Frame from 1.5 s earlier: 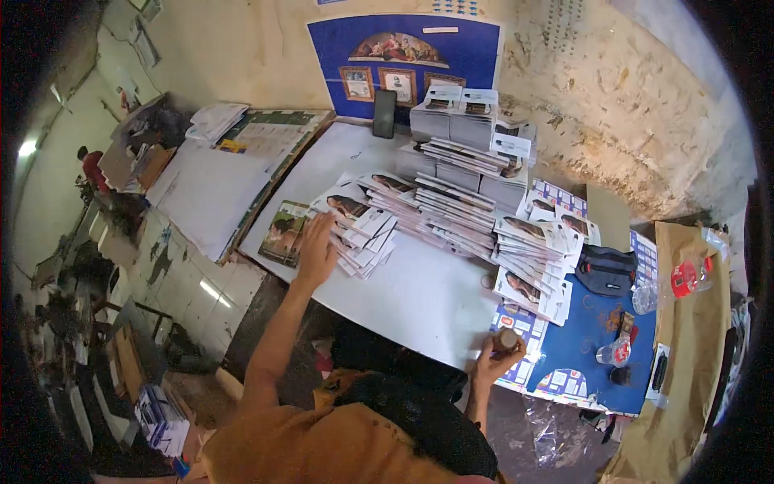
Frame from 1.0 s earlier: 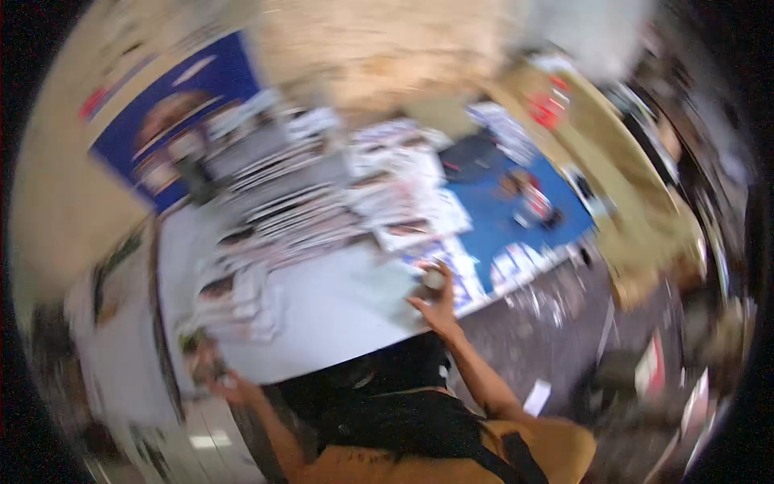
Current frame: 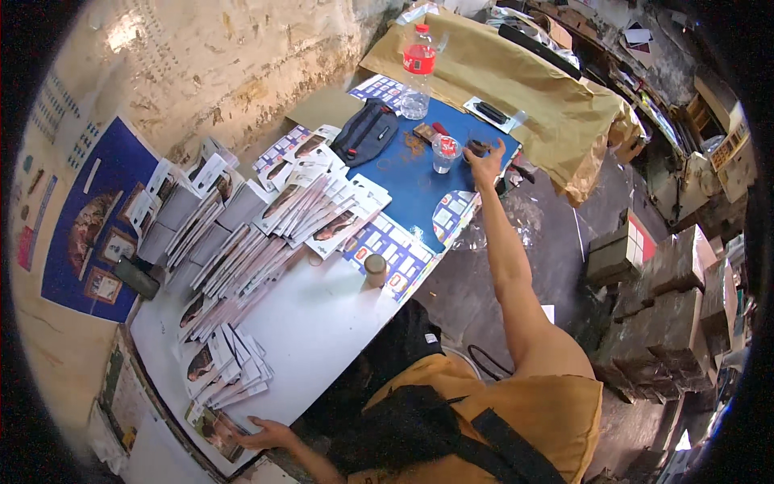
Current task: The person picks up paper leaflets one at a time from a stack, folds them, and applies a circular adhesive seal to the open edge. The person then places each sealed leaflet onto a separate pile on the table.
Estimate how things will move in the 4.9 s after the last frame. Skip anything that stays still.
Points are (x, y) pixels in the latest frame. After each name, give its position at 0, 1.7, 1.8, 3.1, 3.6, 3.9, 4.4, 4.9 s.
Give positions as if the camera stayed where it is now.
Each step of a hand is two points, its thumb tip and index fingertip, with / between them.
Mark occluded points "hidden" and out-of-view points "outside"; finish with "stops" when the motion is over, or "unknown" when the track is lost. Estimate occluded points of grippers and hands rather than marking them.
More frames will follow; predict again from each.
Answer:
plastic cup of dark drink: (479, 149) (462, 480) (459, 483) (560, 211) (480, 142) (470, 151) (466, 163) (466, 163)
left hand: (246, 415)/(233, 429) (247, 408)/(232, 420) (247, 407)/(233, 419) (242, 413)/(226, 427) (245, 419)/(228, 432) (248, 418)/(231, 429) (248, 419)/(233, 430) (225, 429)/(212, 445)
right hand: (465, 146)/(499, 136) outside outside (593, 182)/(560, 162) (476, 136)/(500, 127) (469, 144)/(495, 134) (490, 153)/(511, 146) (492, 214)/(502, 203)

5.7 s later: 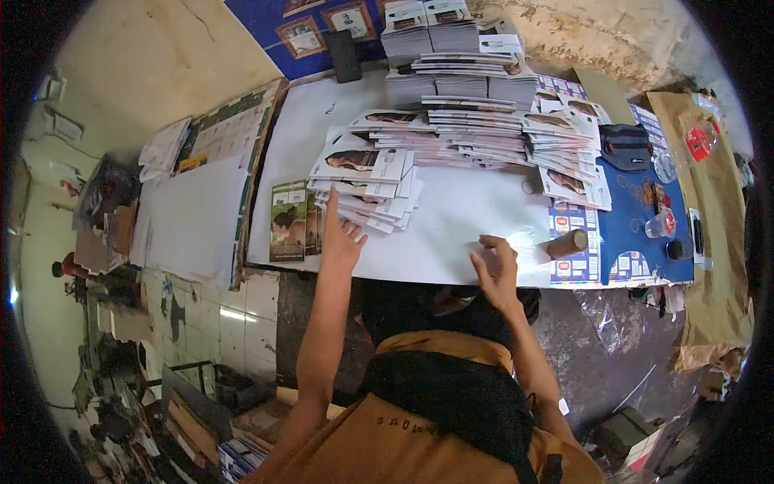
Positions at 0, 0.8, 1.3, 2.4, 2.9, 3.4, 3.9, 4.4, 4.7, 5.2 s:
green and white photo leaflet: (288, 221) (285, 228) (270, 238) (416, 261) (424, 243) (468, 247) (476, 233) (481, 234) (481, 232) (469, 234)
left hand: (328, 190)/(341, 203) (302, 235)/(273, 233) (270, 240)/(256, 245) (406, 266)/(423, 229) (414, 262)/(417, 206) (451, 285)/(474, 241) (477, 278)/(485, 227) (475, 255)/(481, 228) (479, 233)/(479, 208) (466, 243)/(468, 208)
right hand: (473, 255)/(483, 236) (477, 259)/(485, 247) (479, 254)/(484, 244) (421, 294)/(440, 271) (486, 251)/(476, 240) (505, 250)/(527, 229) (504, 258)/(514, 241) (491, 256)/(500, 244) (495, 253)/(503, 243) (489, 268)/(488, 237)

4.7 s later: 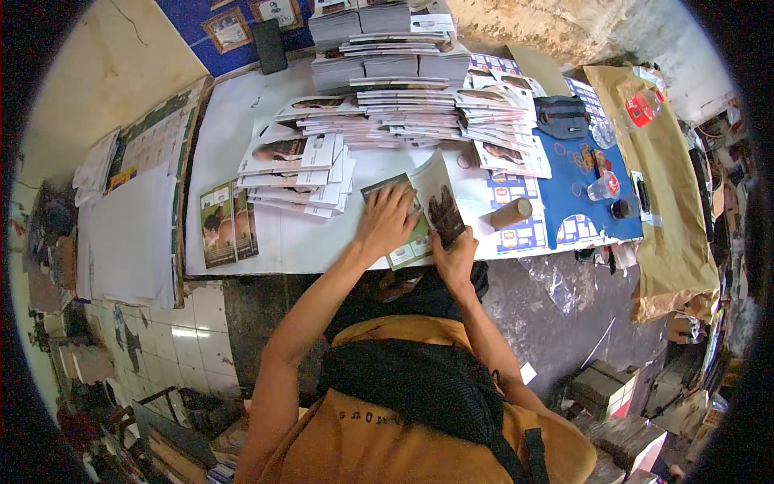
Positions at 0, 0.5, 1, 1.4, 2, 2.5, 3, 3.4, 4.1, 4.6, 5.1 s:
brown wooden cylinder: (509, 213) (509, 213) (509, 213) (509, 213) (509, 213) (509, 213) (509, 213) (509, 213) (509, 213) (509, 213) (494, 196)
green and white photo leaflet: (420, 212) (407, 215) (435, 204) (417, 208) stops
left hand: (417, 213)/(415, 188) (405, 225)/(403, 189) (396, 222)/(389, 194) unknown
right hand: (436, 231)/(443, 221) (432, 247)/(427, 216) (453, 224)/(453, 218) (442, 233)/(442, 197) (400, 257)/(409, 216) (396, 261)/(407, 215) unknown

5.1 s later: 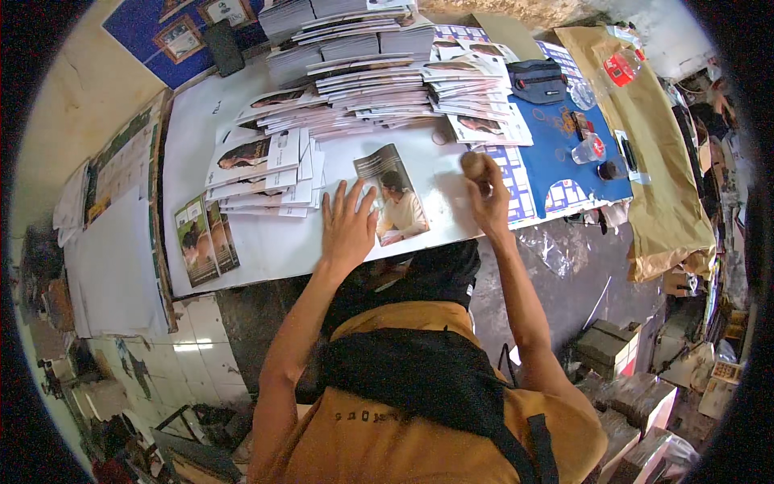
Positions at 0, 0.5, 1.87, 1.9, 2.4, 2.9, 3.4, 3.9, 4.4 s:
brown wooden cylinder: (475, 169) (404, 143) (510, 182) (506, 180) (503, 178) (508, 188) (500, 192) stops
green and white photo leaflet: (391, 195) hidden hidden hidden (268, 163) (273, 151) stops
green and white photo leaflet: (195, 241) (195, 241) (195, 241) (195, 241) (195, 241) (197, 251) (238, 240) (363, 239) (350, 245)
right hand: (466, 178)/(481, 153) (403, 153)/(388, 129) (493, 179)/(508, 168) (492, 178)/(508, 167) (487, 176)/(508, 165) (488, 180)/(515, 169) (414, 242)/(418, 200) (367, 299)/(371, 287) (366, 278)/(377, 253)

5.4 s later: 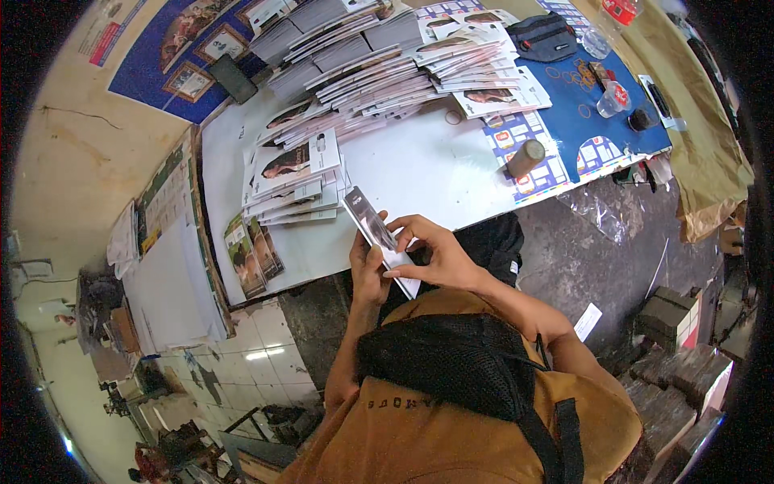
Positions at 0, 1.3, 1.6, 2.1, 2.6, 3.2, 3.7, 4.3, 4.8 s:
green and white photo leaflet: (381, 240) (398, 172) (403, 155) (418, 171) (407, 170) (404, 183) stops
left hand: (374, 242)/(376, 212) (442, 224)/(435, 180) (438, 193)/(430, 170) (437, 193)/(427, 164) (399, 190)/(384, 171) (395, 200)/(381, 177) (400, 201)/(383, 179) (403, 202)/(388, 179) (404, 203)/(390, 180)
right hand: (392, 272)/(401, 247) (471, 168)/(474, 167) (472, 162)/(473, 161) (465, 151)/(447, 155) (424, 178)/(425, 144) (419, 207)/(408, 176) (420, 210)/(408, 179) unknown

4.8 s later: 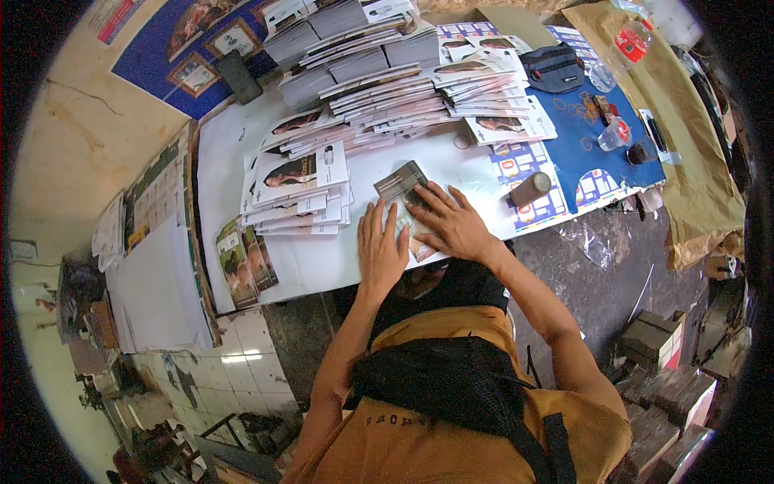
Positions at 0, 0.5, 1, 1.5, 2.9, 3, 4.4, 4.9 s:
brown wooden cylinder: (531, 189) (531, 189) (533, 188) (430, 181) (519, 168) (521, 171) (511, 188) (511, 188)
green and white photo leaflet: (408, 208) (408, 207) (419, 210) (419, 212) (303, 178) (296, 180) stops
green and white photo leaflet: (236, 264) (236, 264) (236, 264) (236, 264) (236, 264) (236, 264) (359, 222) (356, 256)
left hand: (406, 226)/(393, 202) (407, 225)/(395, 203) (408, 226)/(398, 203) (407, 228)/(397, 205) (291, 216)/(292, 198) (288, 209)/(289, 195) (365, 239)/(339, 227) (341, 281)/(350, 224)

